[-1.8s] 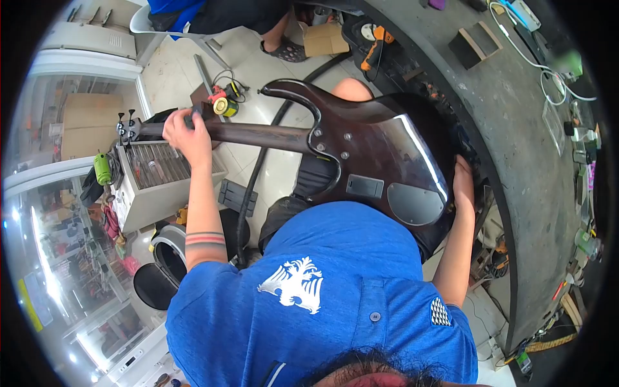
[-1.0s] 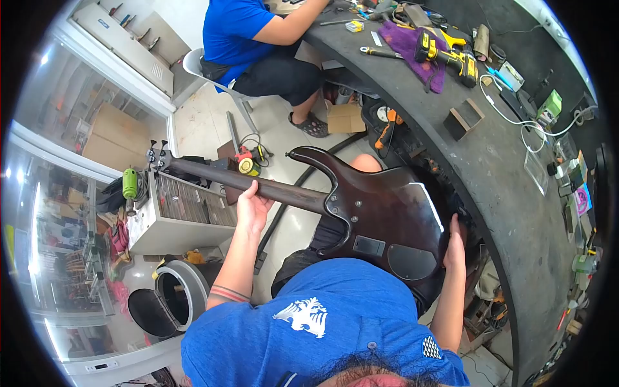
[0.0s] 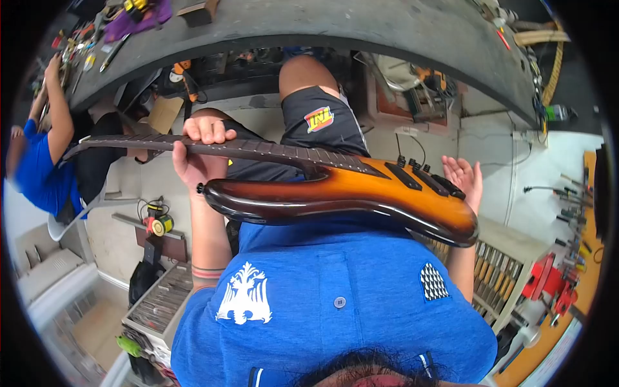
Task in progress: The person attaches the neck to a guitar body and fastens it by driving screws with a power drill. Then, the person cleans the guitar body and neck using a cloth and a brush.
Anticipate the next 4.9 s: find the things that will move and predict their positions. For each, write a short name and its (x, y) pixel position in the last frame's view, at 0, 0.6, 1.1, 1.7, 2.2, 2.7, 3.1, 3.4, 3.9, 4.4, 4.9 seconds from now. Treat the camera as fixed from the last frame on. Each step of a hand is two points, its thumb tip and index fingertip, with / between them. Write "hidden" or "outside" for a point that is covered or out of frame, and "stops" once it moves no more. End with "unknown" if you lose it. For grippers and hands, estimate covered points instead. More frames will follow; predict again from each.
sunburst electric bass guitar: (348, 186) (373, 148) (366, 136) (343, 118) (326, 132) (322, 133) (322, 133) (324, 135) (322, 144) (322, 146) (327, 158)
left hand: (173, 145)/(195, 140) (182, 112)/(205, 110) (186, 115)/(202, 105) (154, 105)/(164, 95) (196, 103)/(185, 99) (168, 109)/(162, 99) (165, 109)/(169, 98) (174, 114)/(189, 103) (188, 126)/(224, 107) (193, 127)/(231, 113) (217, 132)/(236, 122)
right hand: (477, 162)/(459, 161) (396, 92)/(387, 96) (359, 144)/(351, 137) (357, 141)/(349, 136) (357, 143)/(348, 135) (359, 145)/(349, 137) (358, 147)/(348, 138) (359, 149)/(348, 137) (356, 152)/(346, 139) (355, 152)/(344, 139) unknown

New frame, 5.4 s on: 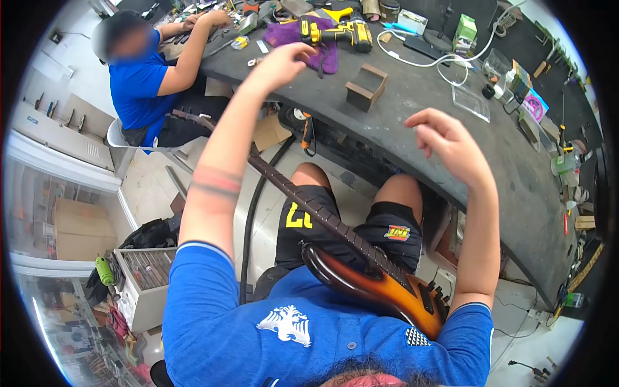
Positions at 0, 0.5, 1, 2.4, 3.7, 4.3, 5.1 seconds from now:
sunburst electric bass guitar: (387, 285) (387, 285) (387, 285) (370, 265) (416, 226) (413, 261) (422, 300)
purple cloth: (295, 39) (308, 20) (301, 24) (312, 260) (372, 260) (365, 221) (384, 281)
left hand: (305, 65)/(312, 52) outside outside (355, 263)/(361, 248) (386, 260)/(399, 237) (343, 184)/(360, 171) (367, 273)/(375, 265)
right hand: (419, 131)/(409, 129) (404, 137)/(396, 138) (371, 85)/(367, 69) (311, 204)/(326, 192) (327, 178)/(339, 189) (324, 177)/(325, 178) (336, 224)/(333, 218)

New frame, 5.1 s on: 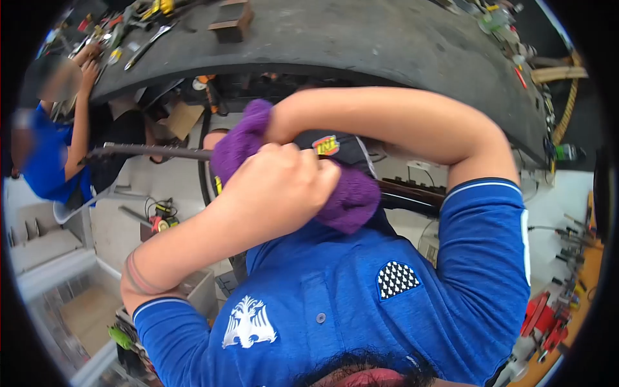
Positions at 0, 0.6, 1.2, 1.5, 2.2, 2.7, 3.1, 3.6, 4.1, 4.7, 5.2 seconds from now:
sunburst electric bass guitar: (397, 196) (358, 163) (446, 149) (414, 148) (311, 149) (222, 156) (223, 162) (264, 152) (283, 133) (218, 154) (438, 119)
purple cloth: (340, 193) (265, 176) (427, 152) (442, 143) (434, 143) (370, 141) (336, 124) (202, 178) (212, 168) (389, 114) (356, 99)
left hand: (305, 191)/(307, 176) (248, 195)/(256, 157) (401, 162)/(414, 133) (420, 138)/(427, 128) (408, 147)/(432, 130) (338, 162)/(361, 120) (315, 146)/(321, 110) (199, 183)/(187, 167) (202, 180)/(195, 164) (356, 137)/(367, 103) (360, 122)/(339, 46)
right hand: (260, 159)/(257, 157) (464, 129)/(444, 107) (443, 124)/(444, 93) (442, 125)/(444, 98) (441, 125)/(436, 92) (407, 119)/(386, 100) (406, 112)/(384, 94) (407, 104)/(386, 90) (404, 89)/(383, 84) (412, 102)/(388, 99) (352, 129)/(365, 61)

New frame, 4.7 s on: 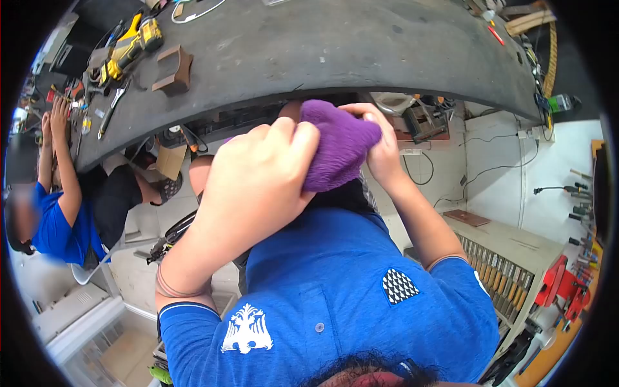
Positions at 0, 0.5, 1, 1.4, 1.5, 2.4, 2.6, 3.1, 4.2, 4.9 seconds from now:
sunburst electric bass guitar: (184, 230) (393, 135) (291, 144) (304, 149) (302, 149) (290, 144) (267, 155) (212, 145) (231, 168) (268, 159)
purple cloth: (334, 145) (279, 158) (377, 111) (366, 117) (367, 120) (374, 126) (347, 123) (265, 192) (308, 114) (344, 128)
left hand: (305, 179)/(303, 145) (288, 184)/(248, 100) (252, 191)/(234, 181) (251, 192)/(235, 188) (252, 192)/(235, 187) (230, 202)/(215, 197) (223, 208)/(210, 204) (196, 213)/(183, 211) (200, 224)/(191, 221) (235, 202)/(214, 181)
right hand: (369, 111)/(344, 112) (286, 187)/(274, 113) (399, 125)/(387, 114) (382, 123)/(371, 107) (384, 120)/(371, 109) (395, 130)/(372, 109) (374, 120)/(347, 106) (261, 171)/(248, 178) (323, 130)/(310, 96) (346, 124)/(349, 112)

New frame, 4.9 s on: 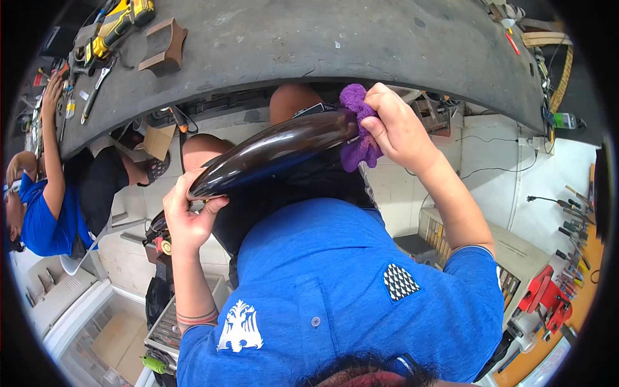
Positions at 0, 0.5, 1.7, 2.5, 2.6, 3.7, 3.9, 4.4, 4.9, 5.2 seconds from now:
sunburst electric bass guitar: (271, 155) (297, 161) (294, 173) (280, 181) (280, 186) (268, 192) (265, 200) (266, 203) (259, 194) (261, 193)
purple cloth: (358, 126) (397, 172) (411, 121) (401, 170) (393, 138) (396, 122) (337, 134) (278, 132) (298, 106) (297, 140)
left hand: (232, 200)/(208, 175) (257, 194)/(235, 167) (244, 196)/(227, 167) (252, 209)/(236, 180) (253, 215)/(234, 184) (238, 215)/(234, 191) (236, 219)/(233, 196) (238, 224)/(235, 202) (231, 214)/(227, 188) (231, 214)/(226, 188)
right hand: (360, 121)/(365, 109) (389, 116)/(396, 129) (436, 88)/(415, 96) (390, 124)/(394, 136) (386, 114)/(387, 116) (393, 81)/(393, 94) (326, 120)/(328, 129) (271, 114)/(278, 112) (276, 77)/(289, 95) (300, 142)/(318, 140)

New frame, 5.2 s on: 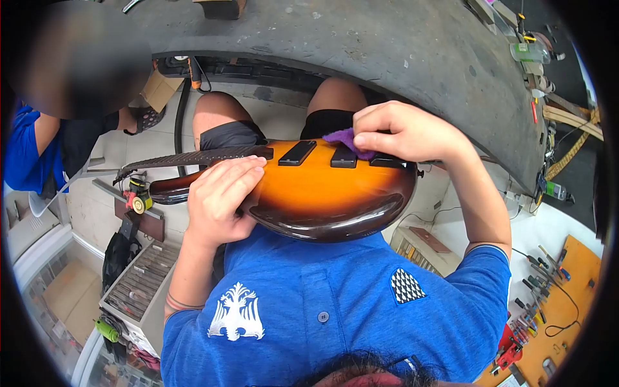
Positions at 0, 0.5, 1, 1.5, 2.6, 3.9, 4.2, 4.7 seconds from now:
sunburst electric bass guitar: (295, 184) (294, 187) (298, 190) (294, 195) (273, 198) (488, 132) (486, 124) (491, 125)
purple cloth: (350, 141) (422, 118) (420, 171) (400, 152) (400, 230) (508, 193) (512, 185) (514, 184)
left hand: (252, 197)/(259, 168) (254, 199)/(262, 172) (251, 202)/(262, 176) (253, 205)/(258, 180) (158, 185)/(162, 178) (375, 2)/outside (392, 11)/(403, 3) (401, 24)/(408, 16)
right hand: (356, 145)/(368, 148) (435, 85)/(425, 103) (437, 150)/(427, 149) (417, 171)/(416, 168) (402, 200)/(403, 205) (529, 162)/(518, 157) (533, 152)/(521, 151) (534, 143)/(524, 145)

